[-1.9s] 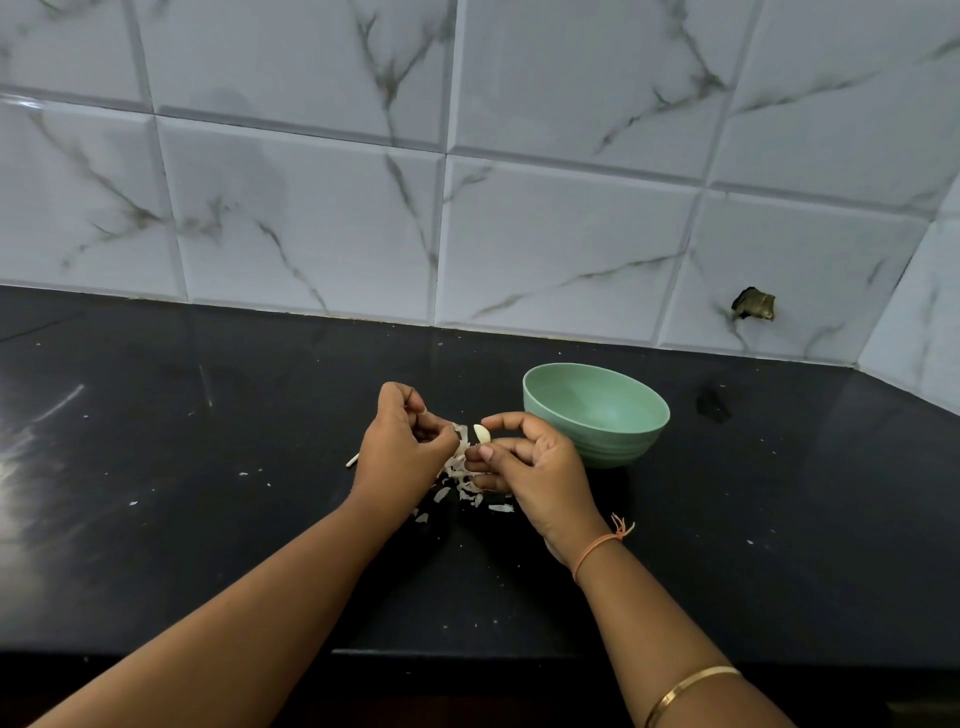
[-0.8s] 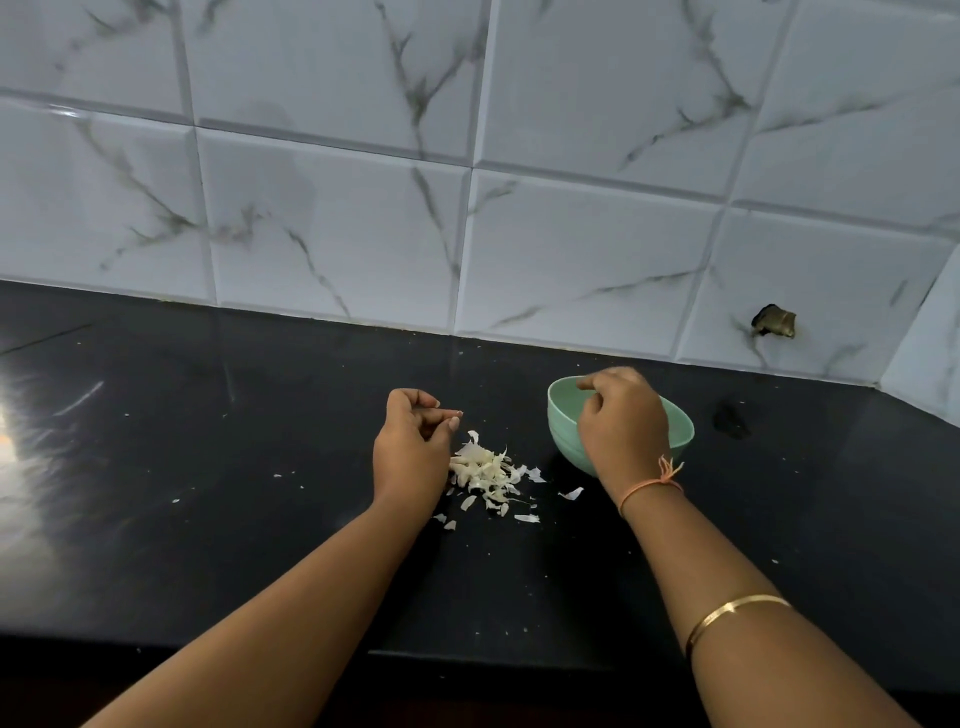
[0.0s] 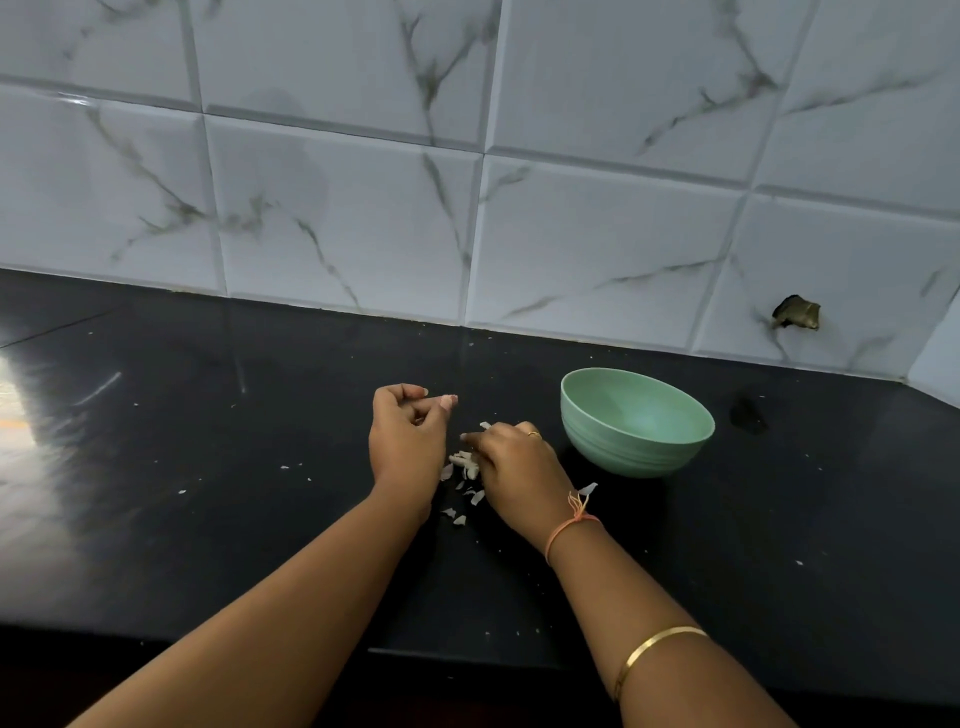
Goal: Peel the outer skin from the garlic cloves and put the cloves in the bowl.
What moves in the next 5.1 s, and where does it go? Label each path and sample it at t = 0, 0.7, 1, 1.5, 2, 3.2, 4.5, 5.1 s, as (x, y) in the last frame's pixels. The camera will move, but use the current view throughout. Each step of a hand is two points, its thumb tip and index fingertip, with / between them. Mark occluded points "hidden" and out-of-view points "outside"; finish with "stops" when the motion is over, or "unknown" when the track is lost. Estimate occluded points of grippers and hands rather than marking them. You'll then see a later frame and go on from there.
small garlic clove: hidden (510, 420) (515, 429) (552, 374) (530, 446) (517, 444) stops
left hand: (444, 390)/(422, 389) (404, 376)/(401, 379) (444, 380)/(436, 383) (447, 386)/(440, 387) (506, 427)/(486, 407) (508, 442)/(484, 415) (517, 431)/(494, 404) (512, 436)/(485, 411)
right hand: (480, 445)/(457, 431) (518, 419)/(501, 408) (513, 430)/(509, 420) (565, 378)/(554, 371) (542, 443)/(528, 431) (517, 446)/(506, 445) (521, 446)/(518, 433) (520, 448)/(512, 440)

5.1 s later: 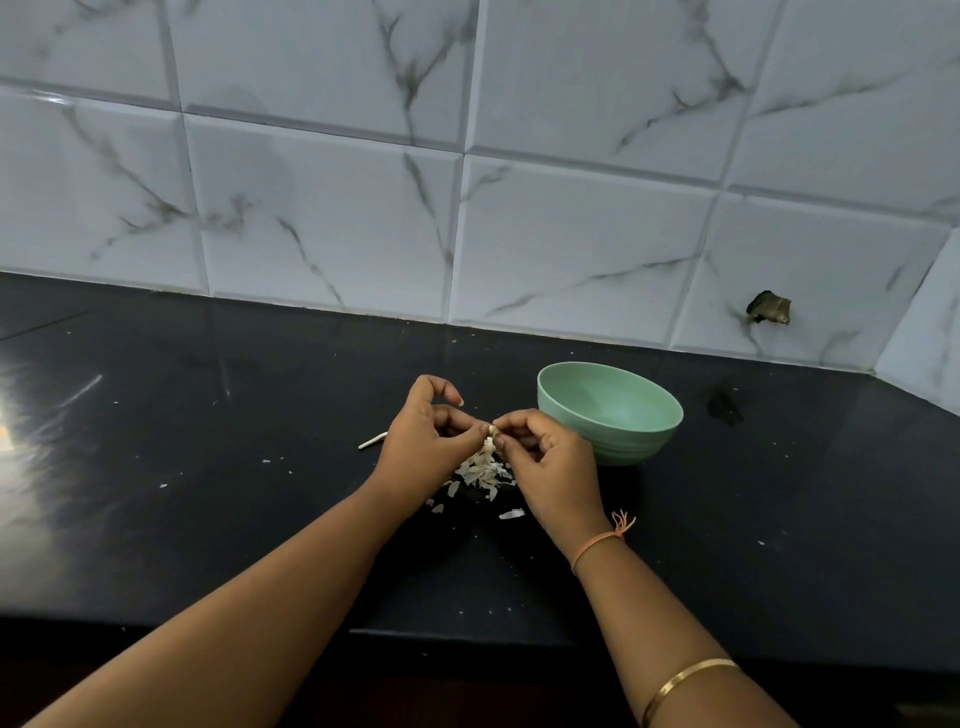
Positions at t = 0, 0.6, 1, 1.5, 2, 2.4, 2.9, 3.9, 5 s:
small garlic clove: (492, 431) (505, 425) (497, 432) (498, 429) (503, 429) (499, 435) (493, 436) (516, 417) (496, 432)
right hand: (496, 439)/(488, 430) (510, 423)/(501, 416) (501, 433)/(499, 431) (494, 437)/(499, 431) (511, 430)/(505, 417) (506, 436)/(498, 433) (503, 434)/(495, 427) (515, 421)/(513, 420) (499, 444)/(495, 436)

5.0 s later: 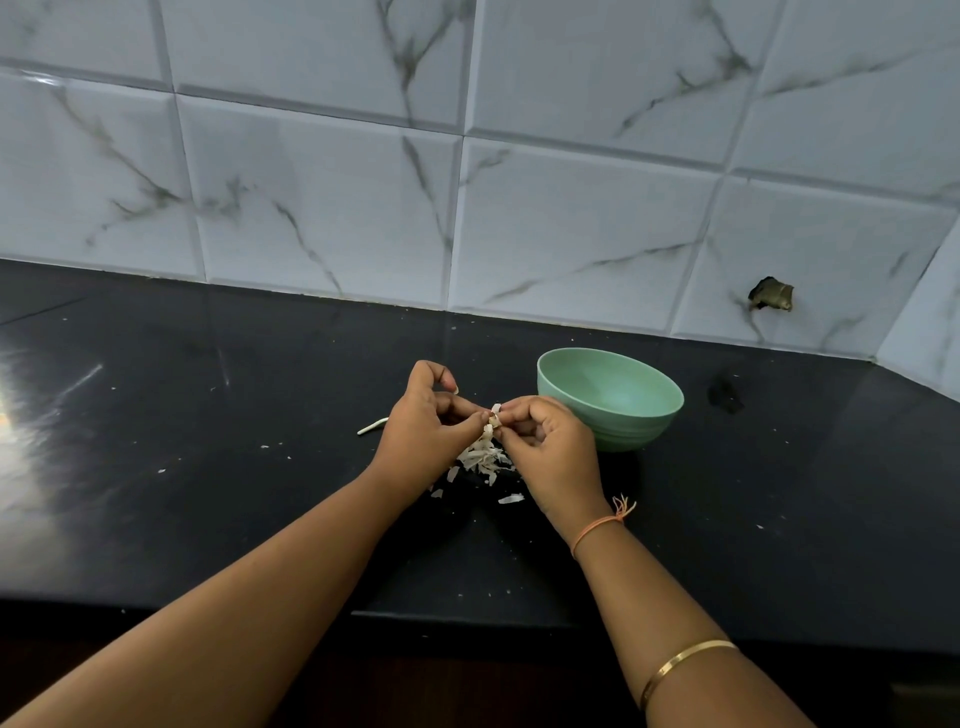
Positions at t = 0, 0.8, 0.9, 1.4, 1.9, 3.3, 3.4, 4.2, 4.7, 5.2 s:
small garlic clove: (495, 417) (497, 421) (497, 421) (514, 404) (499, 415) (499, 410) (502, 409) (495, 417) stops
left hand: (488, 412)/(459, 393) (490, 418)/(459, 394) (488, 418)/(458, 393) (468, 413)/(444, 391) (490, 413)/(461, 395) (468, 405)/(443, 390) (477, 401)/(448, 388) (490, 417)/(457, 392) (481, 416)/(453, 392) (490, 414)/(455, 390)
right hand: (498, 429)/(494, 421) (503, 429)/(495, 420) (500, 429)/(492, 419) (515, 412)/(514, 402) (505, 423)/(499, 411) (498, 418)/(495, 397) (502, 416)/(496, 400) (493, 431)/(497, 424) (488, 430)/(484, 412) (493, 424)/(493, 409)

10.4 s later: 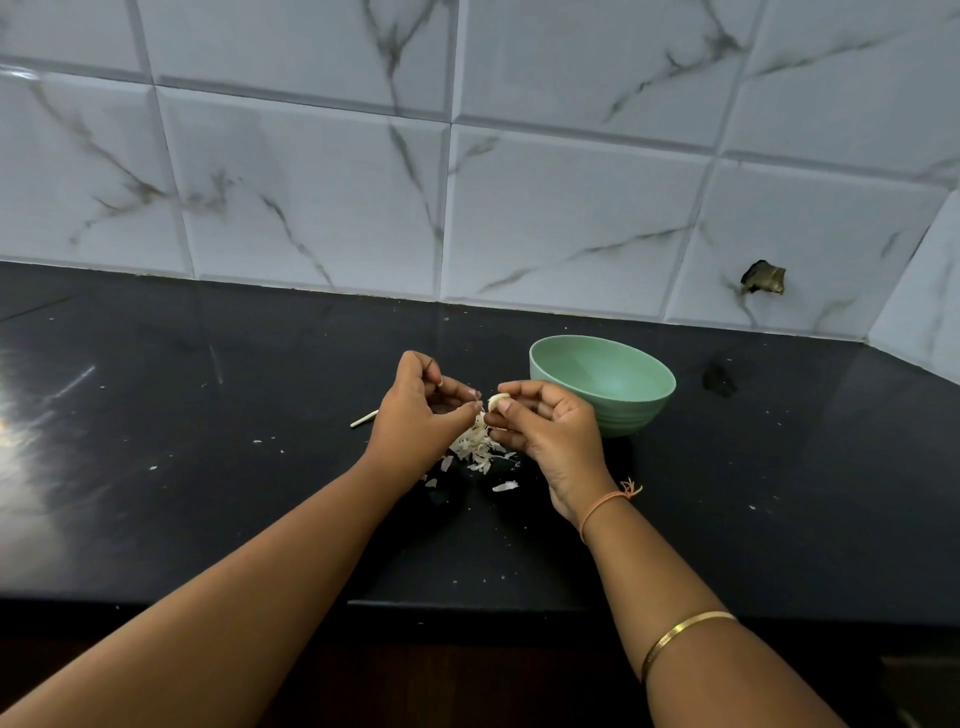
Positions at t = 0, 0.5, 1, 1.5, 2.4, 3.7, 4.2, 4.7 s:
small garlic clove: (497, 401) (491, 407) (485, 411) (492, 406) (549, 341) hidden hidden hidden
left hand: (479, 403)/(442, 384) (483, 408)/(447, 387) (475, 405)/(441, 385) (476, 406)/(445, 385) (431, 389)/(420, 375) (418, 368)/(401, 349) (471, 401)/(453, 361) (481, 393)/(451, 355)
right hand: (497, 402)/(497, 390) (492, 409)/(491, 400) (487, 415)/(484, 404) (491, 415)/(495, 378) (563, 336)/(550, 329) (498, 411)/(481, 399) (495, 397)/(488, 389) (489, 404)/(480, 395)

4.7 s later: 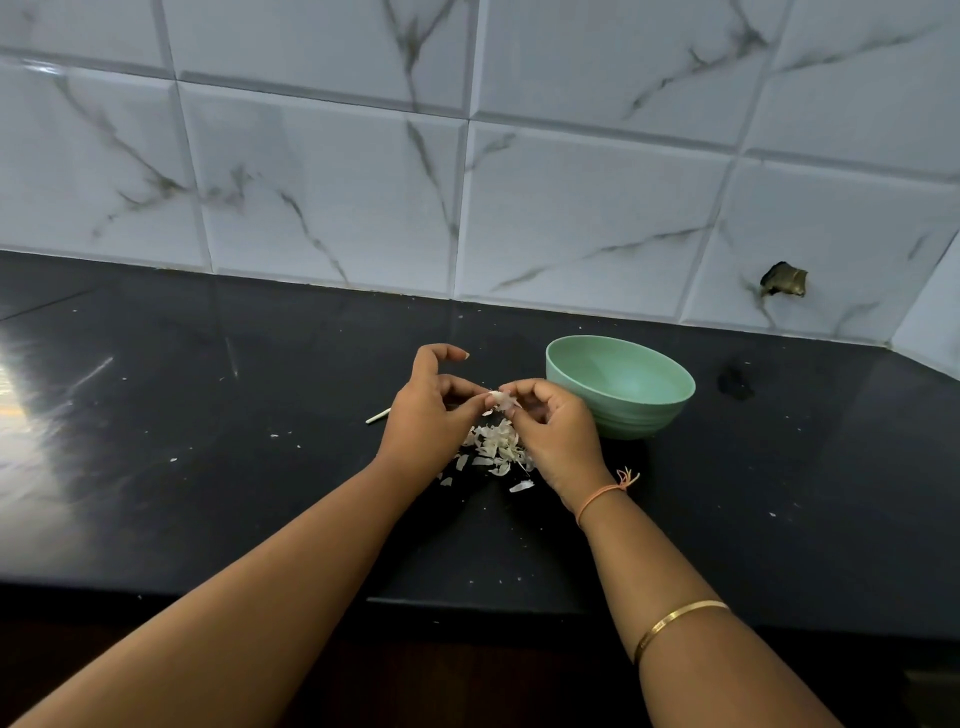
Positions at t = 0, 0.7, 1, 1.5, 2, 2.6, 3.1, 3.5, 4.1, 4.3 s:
small garlic clove: (499, 399) (511, 395) (547, 400) (541, 436) (515, 403) (507, 408) (501, 411) (502, 408) (519, 393) (513, 398)
left hand: (498, 393)/(468, 353) (487, 383)/(461, 352) (489, 376)/(463, 353) (488, 374)/(465, 352) (508, 406)/(489, 370) (509, 406)/(480, 382) (494, 411)/(468, 383) (492, 405)/(464, 382) (507, 405)/(474, 379) (510, 403)/(474, 378)
right hand: (505, 403)/(496, 394) (514, 399)/(510, 390) (547, 402)/(546, 391) (562, 429)/(546, 428) (519, 408)/(512, 396) (508, 413)/(506, 408) (504, 417)/(500, 410) (507, 412)/(501, 407) (523, 398)/(511, 380) (515, 399)/(507, 387)

